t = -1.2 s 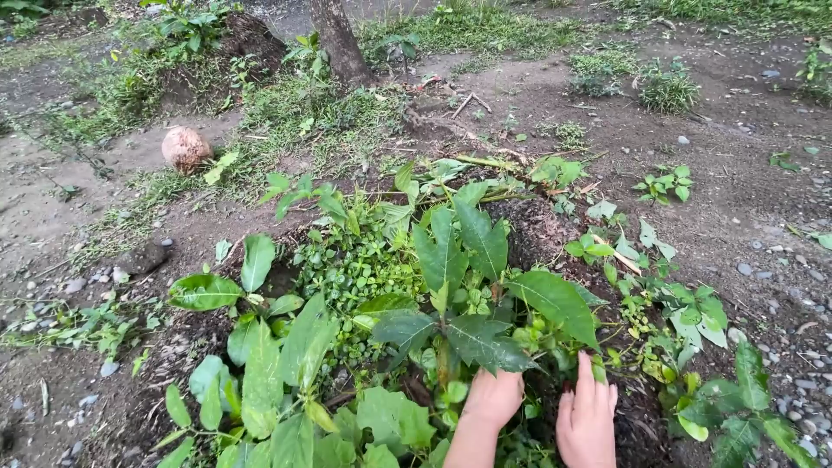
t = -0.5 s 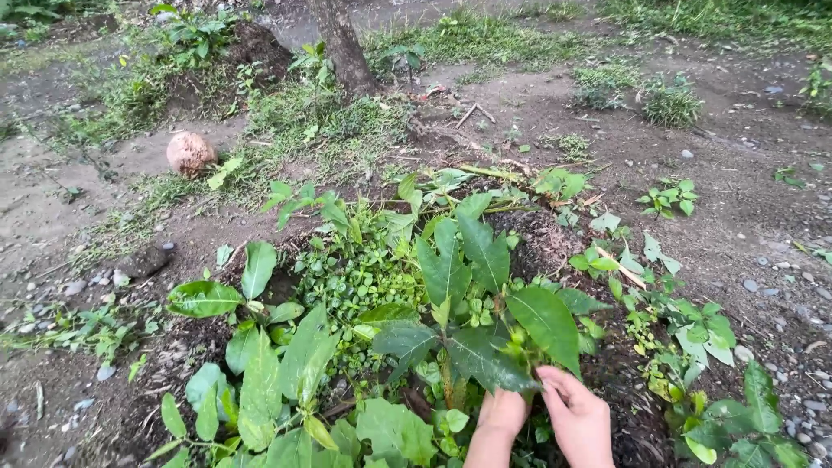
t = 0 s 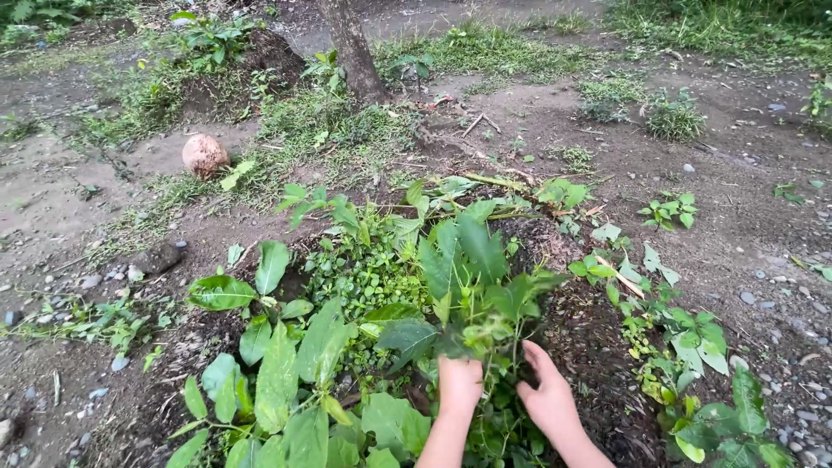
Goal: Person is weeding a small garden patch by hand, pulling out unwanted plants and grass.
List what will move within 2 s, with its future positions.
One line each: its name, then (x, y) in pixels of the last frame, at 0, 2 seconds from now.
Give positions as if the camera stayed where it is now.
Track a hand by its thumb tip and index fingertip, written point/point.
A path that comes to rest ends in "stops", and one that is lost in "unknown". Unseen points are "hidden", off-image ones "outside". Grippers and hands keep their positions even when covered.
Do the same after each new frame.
small-leaved weed sprig: (491, 331) outside
left hand: (488, 344)/(476, 365) outside
right hand: (522, 387)/(524, 343) outside

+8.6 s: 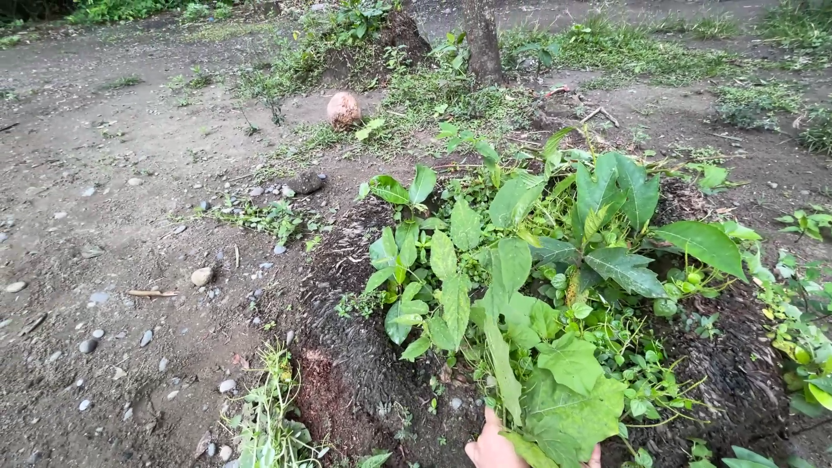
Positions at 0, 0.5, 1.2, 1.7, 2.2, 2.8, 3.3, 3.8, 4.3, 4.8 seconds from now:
weed with broad lobed leaves: hidden hidden (504, 413) (251, 451) (218, 425) stops
small green seedling: (373, 460) (373, 460) (373, 460) (373, 460) (373, 460) outside outside hidden hidden hidden
right hand: outside/(482, 458) outside/(470, 455) outside/(514, 447) outside/(441, 457) outside outside outside outside outside/(511, 448) outside/(519, 454)

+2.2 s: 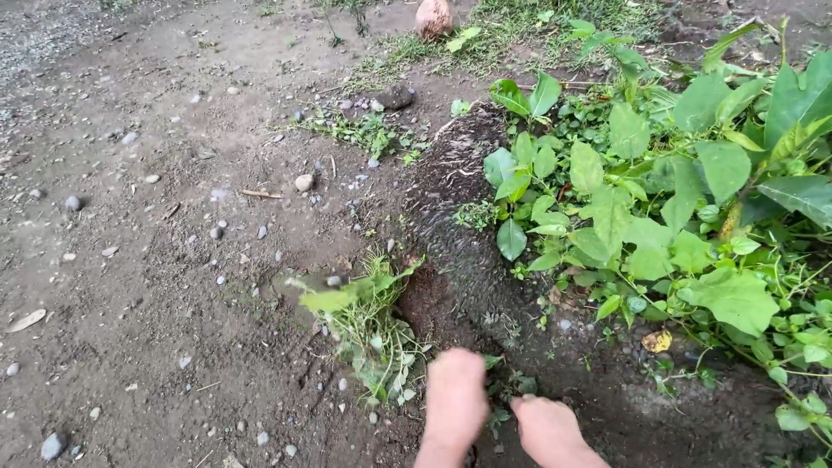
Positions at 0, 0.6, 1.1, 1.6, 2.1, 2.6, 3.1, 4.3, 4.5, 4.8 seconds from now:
small green seedling: (486, 364) (430, 398) (387, 388) hidden hidden hidden hidden hidden hidden hidden
small dark-leaved weed: (510, 394) (510, 394) (510, 394) (510, 394) (510, 394) (492, 408) hidden hidden hidden hidden
clump of thin-stemmed weeds: (796, 312) (796, 312) (796, 312) (796, 312) (796, 312) (796, 312) (796, 312) (819, 308) (783, 279) (736, 267)
left hand: (461, 384)/(467, 383) (459, 380)/(449, 382) (419, 369)/(424, 380) (483, 381)/(480, 365) (529, 412)/(497, 377) (476, 380)/(485, 389) (385, 330)/(375, 308) (713, 349)/(704, 311) (708, 333)/(693, 313) (695, 316)/(676, 304)
right hand: (533, 421)/(523, 420) (566, 418)/(557, 412) (566, 421)/(556, 414) (584, 410)/(569, 384) (646, 407)/(624, 368) (658, 415)/(634, 374) (662, 419)/(638, 381) (744, 411)/(745, 373) (739, 401)/(749, 365) (708, 386)/(742, 345)

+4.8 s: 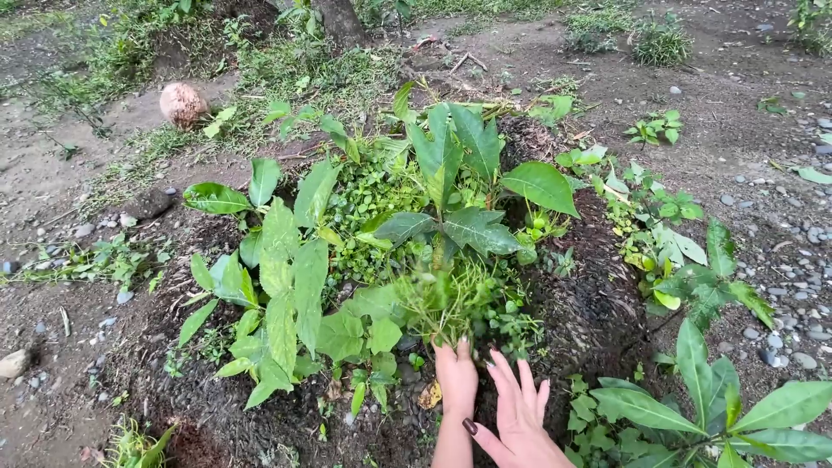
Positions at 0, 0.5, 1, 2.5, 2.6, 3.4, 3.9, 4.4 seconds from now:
clump of thin-stemmed weeds: (451, 299) (447, 286) (453, 307) (491, 294) (494, 294) hidden hidden hidden
left hand: (463, 341)/(450, 332) (446, 335)/(440, 338) (438, 351)/(433, 335) (445, 335)/(454, 323) (448, 332)/(454, 326) unknown
right hand: (470, 423)/(486, 365) (465, 418)/(484, 357) (467, 414)/(488, 352) (471, 387)/(470, 360) (465, 387)/(467, 360) (535, 402)/(532, 394) (612, 443)/(605, 424) (647, 448)/(627, 403)

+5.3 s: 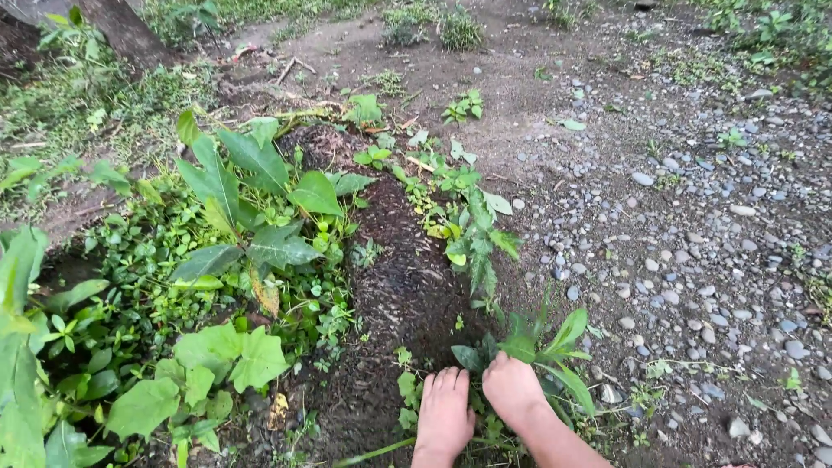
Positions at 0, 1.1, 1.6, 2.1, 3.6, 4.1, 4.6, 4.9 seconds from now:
rosette plant with long leaves: (543, 358) (602, 439) (592, 457) outside hidden hidden hidden hidden
right hand: (506, 386)/(498, 378) (517, 432)/(472, 412) unknown

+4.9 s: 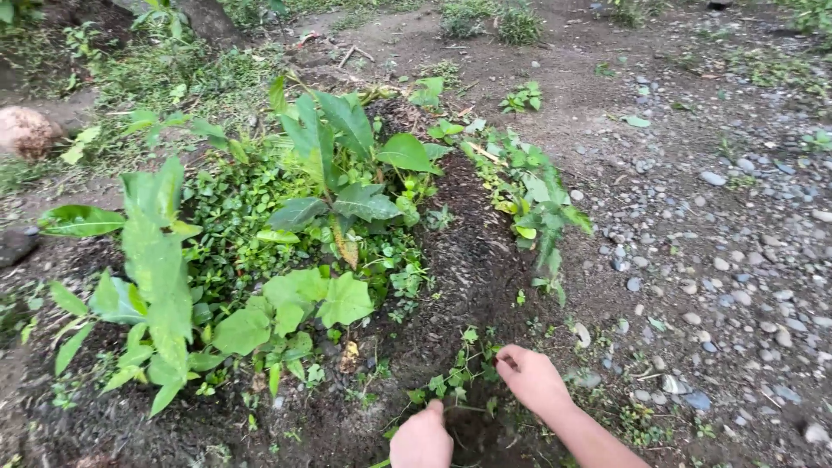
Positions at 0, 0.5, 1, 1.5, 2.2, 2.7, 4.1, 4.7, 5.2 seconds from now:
grass tuft with trailing vine: (449, 383) (465, 392) (500, 387) (456, 443) (472, 401) (543, 359) hidden (558, 316) (463, 345)
weed with serrated dark leaves: (553, 218) (553, 218) (553, 218) (553, 218) (553, 218) (564, 204) (566, 299) (588, 322) (489, 274)
left hand: (438, 423)/(438, 424) (453, 409)/(467, 411) (493, 367)/(501, 362) (435, 422)/(443, 406) (480, 417)/(480, 415) (524, 361)/(533, 365) unknown
right hand: (501, 364)/(498, 367) (477, 345)/(482, 359) (510, 399)/(521, 407) (502, 395)/(492, 383) (544, 320)/(532, 304) (554, 268)/(534, 252) (533, 318)/(527, 319) (519, 311)/(522, 321) (486, 327)/(478, 315)

